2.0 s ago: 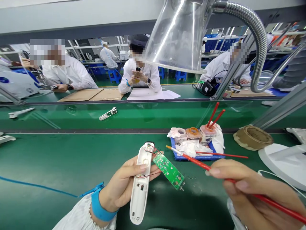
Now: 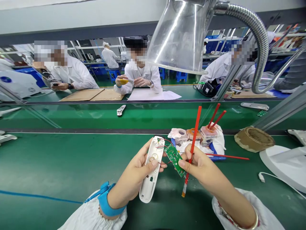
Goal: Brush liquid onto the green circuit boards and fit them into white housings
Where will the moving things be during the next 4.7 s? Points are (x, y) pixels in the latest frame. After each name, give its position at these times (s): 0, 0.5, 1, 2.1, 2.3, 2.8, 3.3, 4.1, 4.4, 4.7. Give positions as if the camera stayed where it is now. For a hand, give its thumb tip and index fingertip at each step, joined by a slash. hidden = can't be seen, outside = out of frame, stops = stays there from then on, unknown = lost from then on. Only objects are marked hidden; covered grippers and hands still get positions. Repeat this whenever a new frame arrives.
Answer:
white plastic housing: (152, 169) (151, 172) (150, 173) (134, 156) (136, 158) (147, 163) (158, 165) (158, 140) (162, 143) (163, 145)
green circuit board: (175, 160) (175, 162) (174, 160) (158, 151) (160, 155) (170, 160) (182, 166) (169, 155) (170, 153) (173, 152)
red-handled brush: (192, 151) (194, 150) (193, 148) (203, 136) (203, 139) (198, 146) stops
left hand: (159, 158)/(157, 139) (161, 164)/(161, 155) (157, 159)/(162, 155) (141, 148)/(142, 141) (142, 149)/(144, 143) (153, 150)/(155, 149) (163, 152)/(160, 136) (157, 146)/(165, 138) (159, 148)/(170, 143) (161, 154)/(171, 142)
right hand: (178, 158)/(189, 160) (179, 162)/(189, 164) (180, 160)/(190, 161) (197, 139)/(191, 148) (200, 139)/(194, 138) (196, 145)/(192, 145) (186, 152)/(172, 157) (166, 155)/(166, 149) (168, 147)/(168, 149) (171, 146)/(171, 148)

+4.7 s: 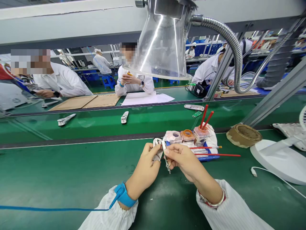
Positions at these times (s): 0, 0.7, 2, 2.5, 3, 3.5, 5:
white plastic housing: (157, 149) (155, 161) (142, 128) (183, 112) (176, 116) (176, 116) hidden
green circuit board: (166, 156) (161, 158) (148, 121) (194, 112) (187, 115) (187, 115) hidden
red-handled brush: (195, 148) (195, 148) (195, 148) (195, 148) (195, 148) (195, 148) (248, 178)
white housing with wired green board: (194, 107) (194, 107) (194, 107) (194, 107) (160, 125) (133, 139) (115, 229)
left hand: (155, 159)/(165, 146) (158, 152)/(166, 153) (147, 120)/(145, 113) (189, 107)/(188, 105) unknown
right hand: (164, 151)/(165, 152) (159, 158)/(162, 151) (189, 161)/(186, 162) unknown

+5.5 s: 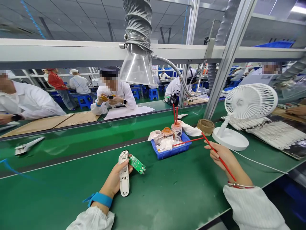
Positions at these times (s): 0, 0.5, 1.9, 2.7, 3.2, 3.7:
red-handled brush: (218, 155) (223, 151) (170, 123) (180, 135) (182, 131) hidden
white housing with wired green board: (124, 173) (129, 166) (116, 146) (114, 146) (111, 145) (106, 145)
left hand: (129, 160)/(131, 155) (131, 159)/(132, 154) (128, 159)/(124, 158) (127, 160)/(122, 154) stops
right hand: (208, 143)/(205, 142) (217, 140)/(216, 136) (159, 125)/(161, 127) (168, 132)/(168, 136) (172, 130)/(171, 133) unknown

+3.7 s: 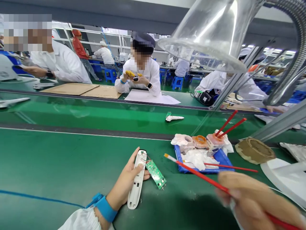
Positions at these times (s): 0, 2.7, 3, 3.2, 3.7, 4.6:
red-handled brush: hidden hidden outside outside (302, 215) (252, 205)
white housing with wired green board: (137, 179) (170, 131) stops
white housing with wired green board: (175, 118) (115, 143) (124, 179) (121, 205) (137, 210) (140, 190)
left hand: (146, 164)/(138, 150) (128, 141)/(119, 129) (127, 140)/(131, 143) (129, 152)/(134, 145) (141, 159)/(147, 164) (141, 159)/(150, 160)

